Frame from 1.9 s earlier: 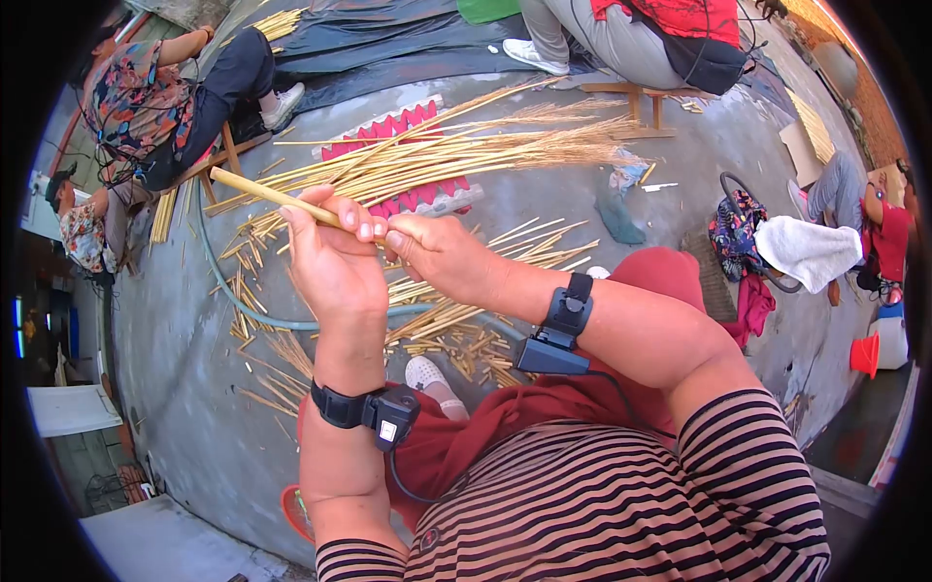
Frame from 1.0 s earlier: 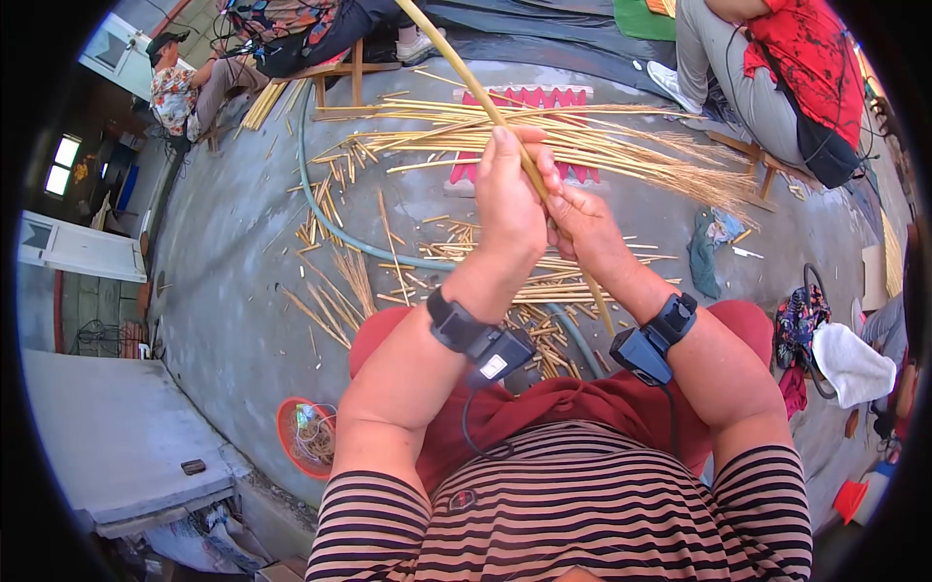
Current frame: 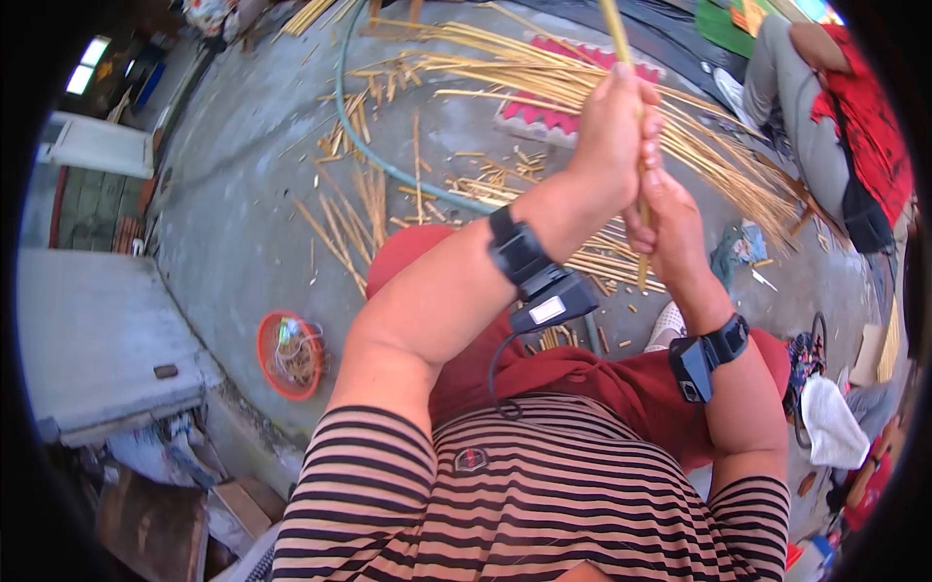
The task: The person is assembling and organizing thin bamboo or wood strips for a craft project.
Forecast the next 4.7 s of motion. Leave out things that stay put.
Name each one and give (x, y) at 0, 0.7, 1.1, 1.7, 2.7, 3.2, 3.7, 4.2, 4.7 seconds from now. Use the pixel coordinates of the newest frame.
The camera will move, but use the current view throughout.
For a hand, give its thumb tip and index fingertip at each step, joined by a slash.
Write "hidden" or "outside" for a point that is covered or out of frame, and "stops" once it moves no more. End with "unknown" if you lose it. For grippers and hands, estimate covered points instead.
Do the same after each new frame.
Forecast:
single trimmed yellow reed stalk: (633, 131) (613, 108) (641, 103) (592, 98) (753, 177) (754, 149) (700, 120) (660, 102) (668, 110)
left hand: (616, 65)/(646, 95) outside/(619, 10) (627, 55)/(665, 94) (582, 45)/(604, 55) (821, 229)/(801, 214) (774, 94)/(786, 129) (676, 56)/(703, 83) (620, 39)/(667, 67) (653, 68)/(676, 109)
right hand: (649, 167)/(628, 182) (647, 174)/(615, 203) (643, 170)/(623, 190) (620, 183)/(599, 199) (693, 136)/(681, 115) (720, 174)/(725, 162) (708, 167)/(692, 171) (678, 158)/(683, 163) (615, 166)/(623, 155)

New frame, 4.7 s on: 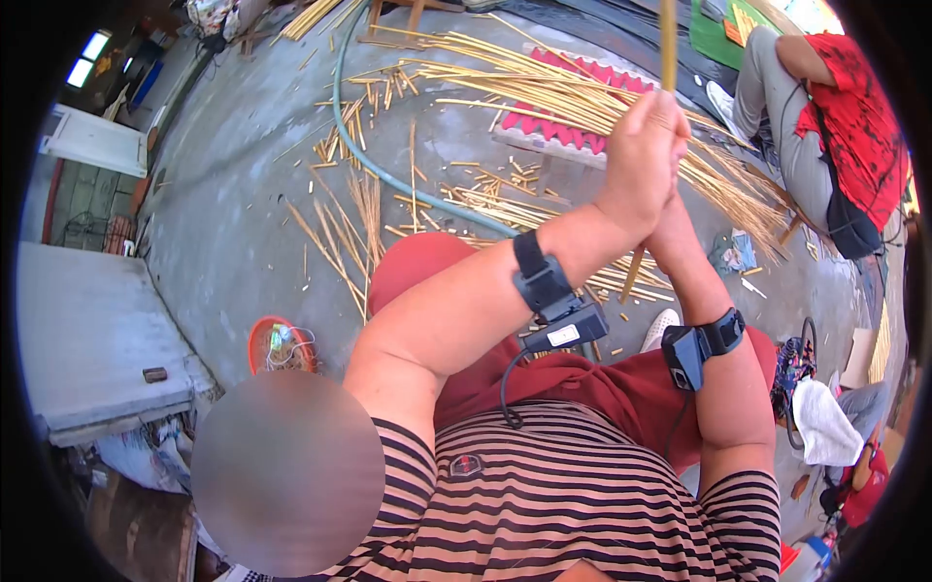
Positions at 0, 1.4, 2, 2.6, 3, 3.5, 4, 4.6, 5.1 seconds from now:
single trimmed yellow reed stalk: (667, 124) (648, 180) (686, 152) (687, 187) (680, 199) (741, 210) (754, 240) (722, 221) (705, 196)
left hand: (655, 83)/(675, 123) outside/(635, 41) (672, 47)/(704, 105) (686, 27)/(739, 104) (752, 85)/(744, 158) (696, 193)/(682, 202) (697, 230)/(687, 218) (677, 253)/(670, 256) (648, 208)/(639, 213)
right hand: (614, 176)/(622, 166) (638, 220)/(624, 219) (652, 186)/(649, 190) (641, 184)/(629, 174) (621, 202)/(608, 196) (785, 180)/(774, 156) (793, 206)/(775, 203) (771, 189)/(767, 174) (814, 199)/(814, 176)

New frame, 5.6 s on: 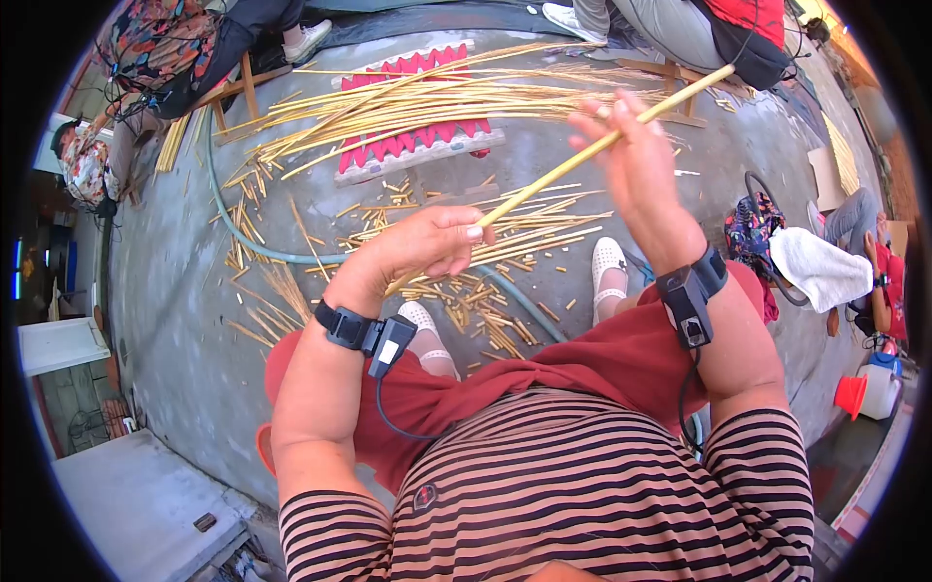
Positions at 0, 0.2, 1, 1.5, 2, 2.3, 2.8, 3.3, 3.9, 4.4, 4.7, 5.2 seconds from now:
single trimmed yellow reed stalk: (546, 180) (482, 213) hidden hidden hidden hidden hidden hidden hidden hidden hidden hidden
small bunch of tasseled reeds: (274, 313) (274, 313) (274, 313) (274, 313) (225, 387) (206, 387) (211, 364) (233, 341) (203, 316) (240, 324) (221, 308) (255, 267)
left hand: (478, 229)/(478, 245) (431, 232)/(425, 240) (224, 366)/(224, 341) (346, 378)/(323, 380) (335, 367)/(329, 371) (317, 368)/(313, 375) (320, 358)/(317, 363) (331, 333)/(328, 337) (312, 342)/(312, 345) (334, 326)/(333, 330) (323, 321)/(321, 325) (330, 279)/(325, 283)
right hand: (610, 113)/(602, 106) (523, 232)/(525, 229) (469, 327)/(457, 316) (465, 299)/(452, 284) (466, 307)/(462, 292) (459, 308)/(455, 293) (461, 300)/(460, 288) (468, 307)/(465, 293) (476, 309)/(468, 295) (479, 315)/(471, 301) (488, 319)/(481, 304) (502, 325)/(496, 308)

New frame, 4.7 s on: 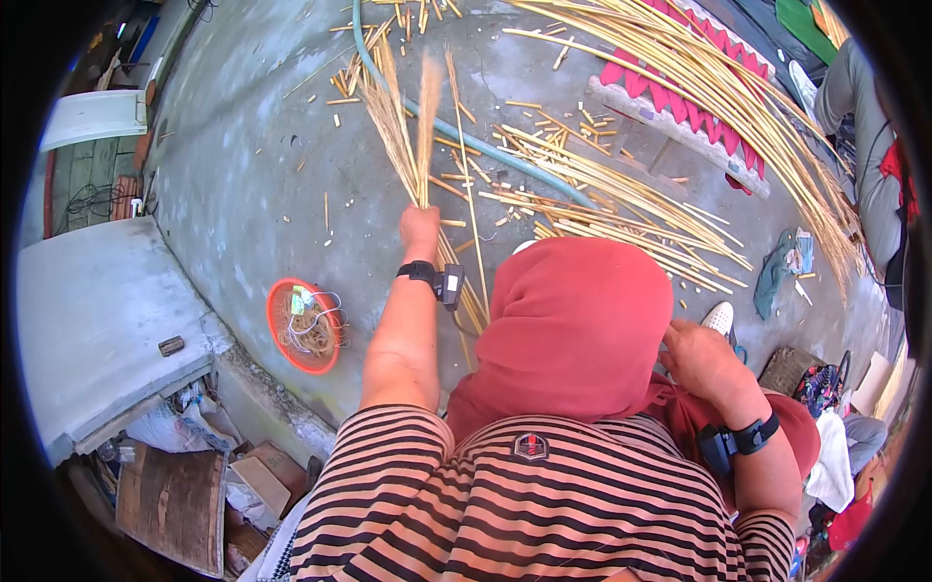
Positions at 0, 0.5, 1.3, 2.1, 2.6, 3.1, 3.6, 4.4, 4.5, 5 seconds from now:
small bunch of tasseled reeds: (421, 214) (466, 167) (441, 212) (879, 397) (908, 297) hidden (357, 226) (775, 137) (767, 129) (761, 117)
left hand: (432, 208)/(425, 209) (468, 168)/(456, 167) (439, 206)/(433, 204) (782, 290)/(814, 289) (618, 249)/(632, 187) (878, 256)/(884, 211) (398, 204)/(387, 201) (713, 139)/(715, 107) (709, 133)/(717, 93) (716, 100)/(729, 62)
right hand: (662, 358)/(663, 336) (667, 370)/(668, 347) (662, 383)/(661, 367) (885, 377)/(900, 266) unknown

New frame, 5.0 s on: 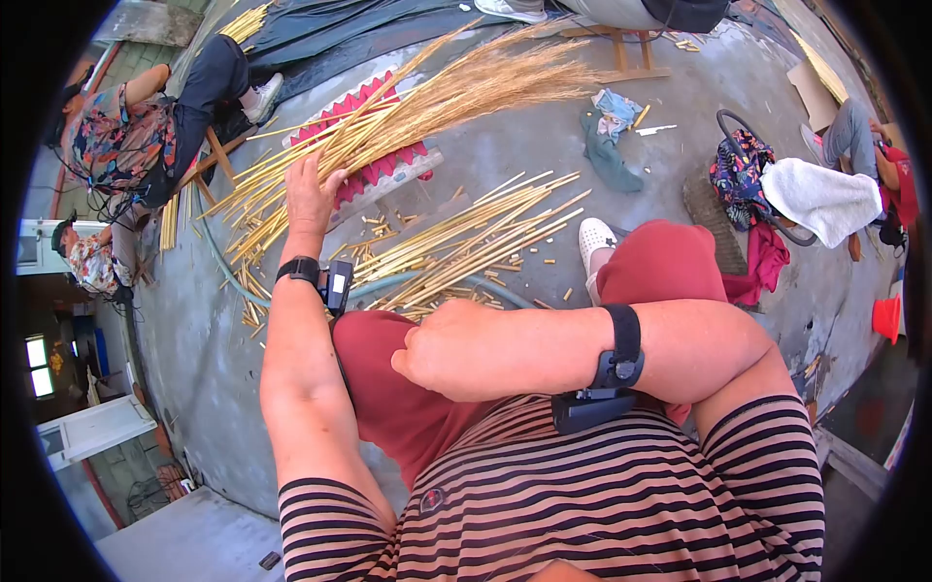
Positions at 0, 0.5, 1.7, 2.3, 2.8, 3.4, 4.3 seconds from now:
large bundle of long tasseled reeds: (357, 138) (357, 138) (378, 130) (375, 137) (151, 163) (243, 236) (236, 292)
left hand: (336, 172)/(315, 149) outside (364, 154)/(364, 97) (348, 146)/(355, 113) (162, 221)/(140, 204) (227, 374)/(193, 312) (228, 368)/(217, 346)
right hand: (442, 376)/(434, 361) (435, 373)/(417, 358) (643, 261)/(650, 237) (642, 269)/(648, 248) (642, 193)/(643, 174) (297, 406)/(231, 286) (341, 364)/(320, 335)

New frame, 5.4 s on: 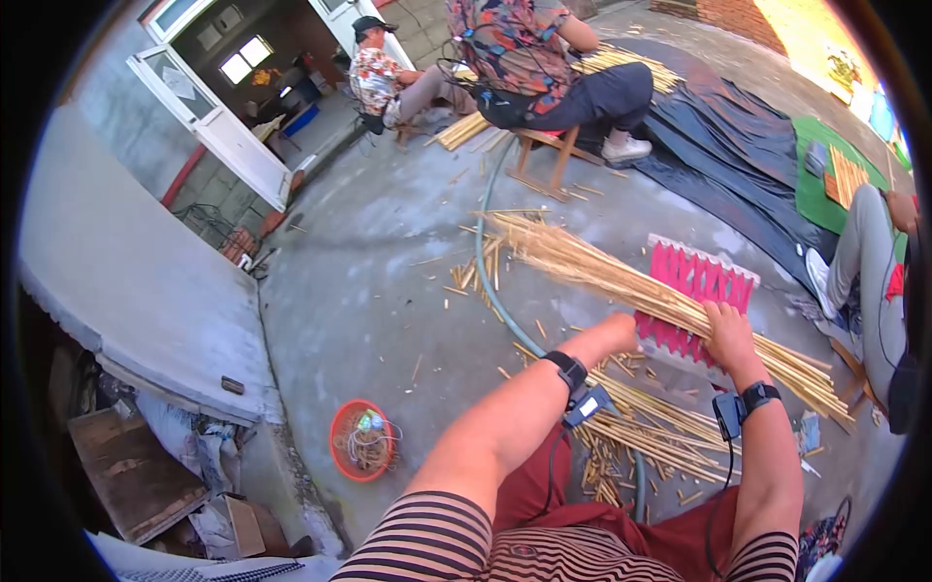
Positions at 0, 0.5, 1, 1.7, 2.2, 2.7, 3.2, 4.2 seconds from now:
left hand: (642, 351)/(637, 325) (633, 341)/(614, 332) (644, 311)/(638, 315) (719, 397)/(729, 382) (726, 417)/(739, 395) (704, 411)/(717, 355) (680, 404)/(689, 365) (606, 297)/(588, 307)
right hand: (709, 337)/(708, 304) (694, 346)/(688, 296) (684, 350)/(693, 296) (712, 383)/(718, 374) (717, 387)/(723, 380) (711, 381)/(718, 374) (686, 385)/(692, 377) (668, 374)/(671, 346)

